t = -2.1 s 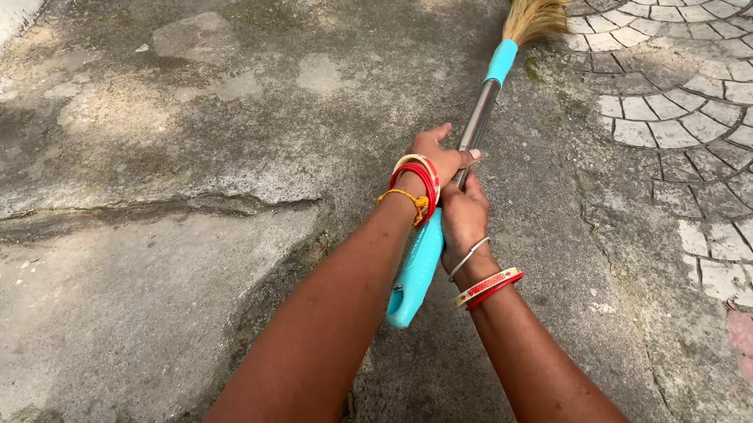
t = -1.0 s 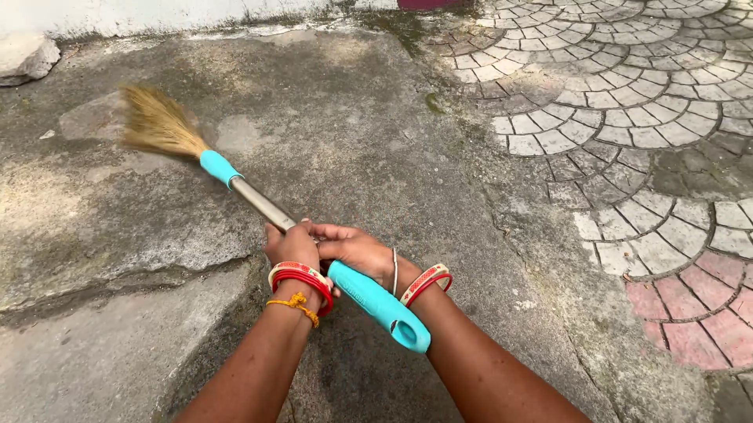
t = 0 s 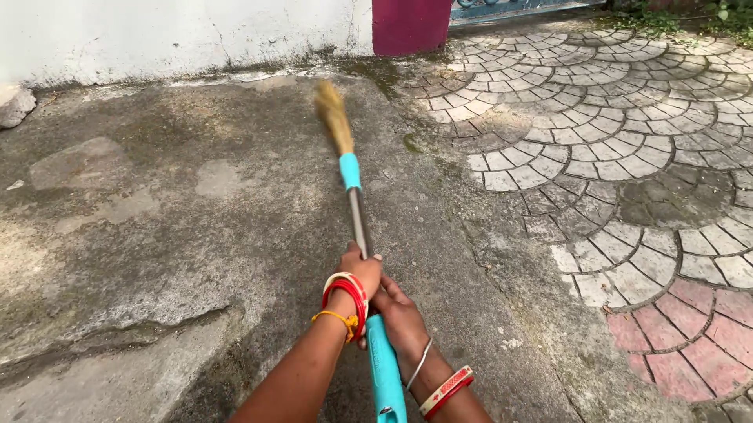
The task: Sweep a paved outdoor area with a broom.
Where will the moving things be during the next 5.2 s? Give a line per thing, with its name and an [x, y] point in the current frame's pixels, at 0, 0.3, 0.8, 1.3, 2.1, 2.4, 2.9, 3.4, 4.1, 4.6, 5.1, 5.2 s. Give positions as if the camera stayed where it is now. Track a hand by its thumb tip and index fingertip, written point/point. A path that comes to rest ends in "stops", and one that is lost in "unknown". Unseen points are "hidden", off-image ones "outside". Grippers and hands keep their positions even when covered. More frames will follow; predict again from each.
grass broom with steel and turquoise handle: [356, 204] [413, 184] [540, 216] [528, 220] [596, 243] [514, 194] [645, 256] [528, 222] [522, 205] [529, 178] [638, 212] [614, 191]
left hand: [375, 256]/[357, 244] [418, 252]/[388, 228] [540, 267]/[516, 241] [538, 284]/[534, 282] [567, 304]/[555, 298] [555, 285]/[499, 247] [606, 321]/[587, 278] [552, 286]/[509, 253] [535, 263]/[503, 234] [542, 251]/[508, 220] [610, 269]/[587, 239] [599, 254]/[574, 225]
right hand: [363, 291]/[359, 274] [409, 284]/[422, 253] [519, 298]/[521, 273] [521, 319]/[524, 298] [551, 328]/[559, 297] [534, 314]/[530, 274] [566, 329]/[573, 307] [555, 323]/[540, 296] [537, 297]/[526, 268] [541, 290]/[547, 250] [585, 289]/[597, 263] [577, 285]/[593, 250]

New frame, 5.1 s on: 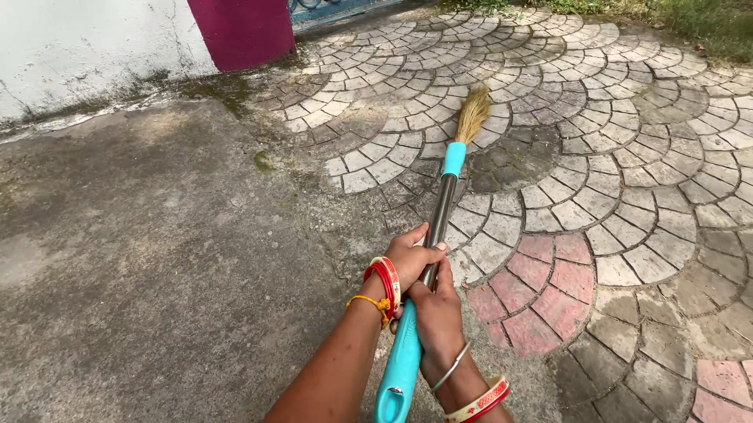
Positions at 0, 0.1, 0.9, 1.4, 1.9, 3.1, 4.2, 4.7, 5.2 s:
grass broom with steel and turquoise handle: [446, 193] [418, 179] [406, 167] [445, 185] [319, 199] [411, 152] [368, 165] [539, 173] [472, 165]
left hand: [441, 250]/[424, 224] [423, 241]/[405, 216] [415, 235]/[394, 212] [441, 232]/[430, 214] [372, 234]/[332, 229] [419, 196]/[401, 182] [404, 208]/[380, 194] [492, 229]/[480, 229] [475, 225]/[472, 236]
right hand: [406, 283]/[419, 252] [395, 283]/[411, 241] [396, 283]/[416, 238] [419, 266]/[427, 243] [387, 262]/[369, 242] [393, 211]/[396, 200] [387, 231]/[383, 218] [484, 241]/[503, 226] [465, 234]/[469, 221]

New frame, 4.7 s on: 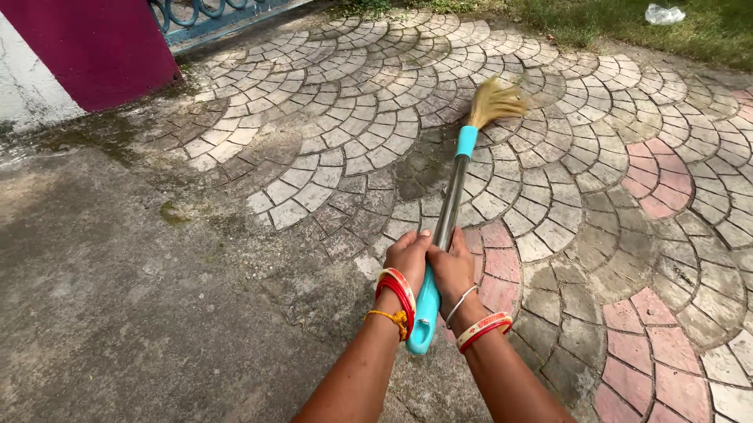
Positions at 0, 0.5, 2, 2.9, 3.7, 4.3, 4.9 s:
grass broom with steel and turquoise handle: [458, 172] [396, 172] [448, 173] [402, 201] [444, 175] [458, 189] [457, 246]
left hand: [428, 232]/[417, 232] [412, 230]/[410, 239] [457, 233]/[440, 223] [452, 231]/[449, 242] [442, 209]/[449, 227] [456, 225]/[464, 236] [490, 240]/[511, 256]
right hand: [424, 245]/[437, 225] [404, 240]/[405, 225] [447, 238]/[437, 237] [471, 275]/[466, 263] [461, 233]/[466, 203] [488, 230]/[491, 209] [541, 280]/[530, 252]

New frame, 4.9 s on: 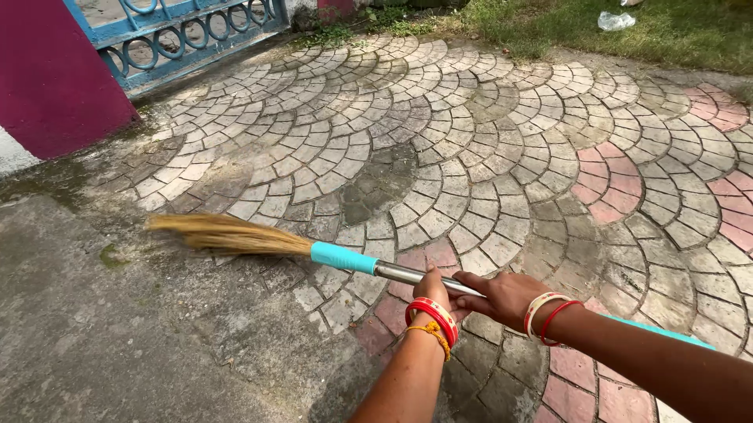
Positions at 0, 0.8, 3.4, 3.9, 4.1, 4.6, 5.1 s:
grass broom with steel and turquoise handle: [393, 271] [474, 244] hidden hidden hidden [568, 333] [552, 297]
left hand: [430, 263]/[454, 278] [493, 262]/[493, 268] [476, 227]/[470, 199] [496, 238]/[485, 208] [502, 241]/[494, 212] [542, 251]/[540, 217] [535, 255]/[536, 219]
right hand: [463, 303]/[459, 275] [517, 281]/[538, 296] unknown

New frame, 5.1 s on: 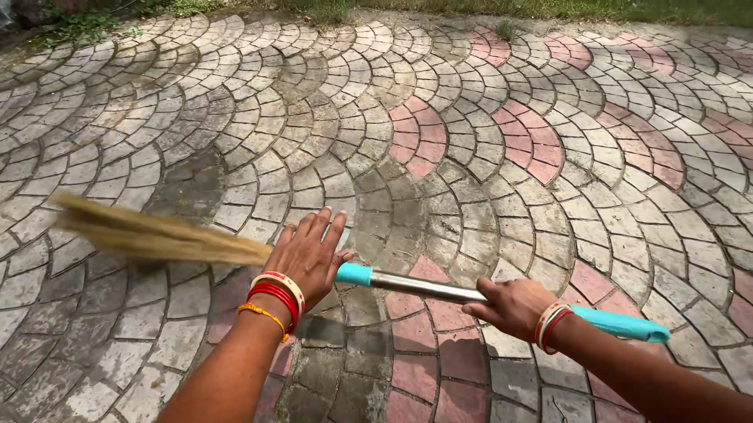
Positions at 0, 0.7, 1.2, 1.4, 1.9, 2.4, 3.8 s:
grass broom with steel and turquoise handle: [387, 281] [368, 259] [320, 204] [333, 208] [166, 287] [200, 218] [229, 192]
left hand: [347, 253]/[339, 213] [357, 248]/[360, 208] [354, 211]/[346, 233] [362, 241]/[342, 228] [217, 309]/[194, 312] [234, 262]/[214, 248] [255, 236]/[249, 219]
right hand: [467, 305]/[493, 299] [427, 287]/[449, 282] [345, 269]/[364, 267] [342, 260]/[340, 263] [226, 331]/[218, 316] [206, 300]/[215, 271] [233, 277]/[245, 240]

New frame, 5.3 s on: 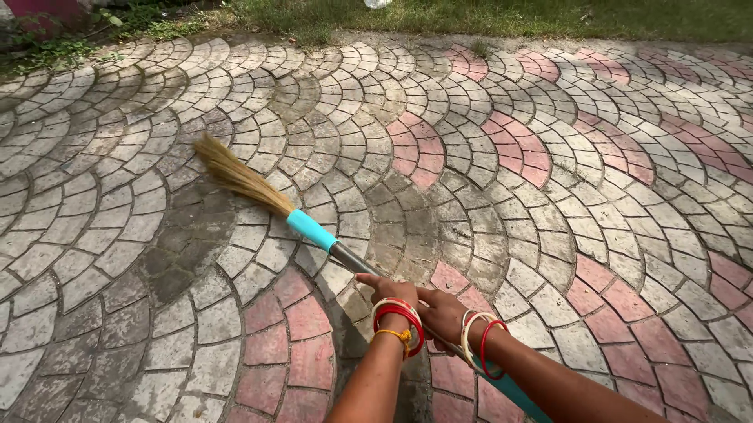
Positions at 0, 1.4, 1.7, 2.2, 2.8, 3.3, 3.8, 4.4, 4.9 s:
grass broom with steel and turquoise handle: [346, 256] [434, 253] [477, 286] [525, 302] [547, 297] [560, 325] [526, 320] [561, 360] [560, 398]
left hand: [403, 285]/[353, 275] [509, 281]/[479, 289] [565, 311]/[556, 331] [532, 333]/[574, 302] [530, 317]/[528, 284] [511, 247]/[504, 213] [532, 254]/[527, 220] [557, 258]/[550, 220] [638, 283]/[640, 241]
right hand: [409, 303]/[404, 294] [526, 311]/[527, 293] [567, 343]/[577, 339] [642, 351]/[657, 345] [643, 350]/[666, 355] [679, 383]/[701, 383] [630, 363]/[655, 363] [687, 421]/[706, 415] outside

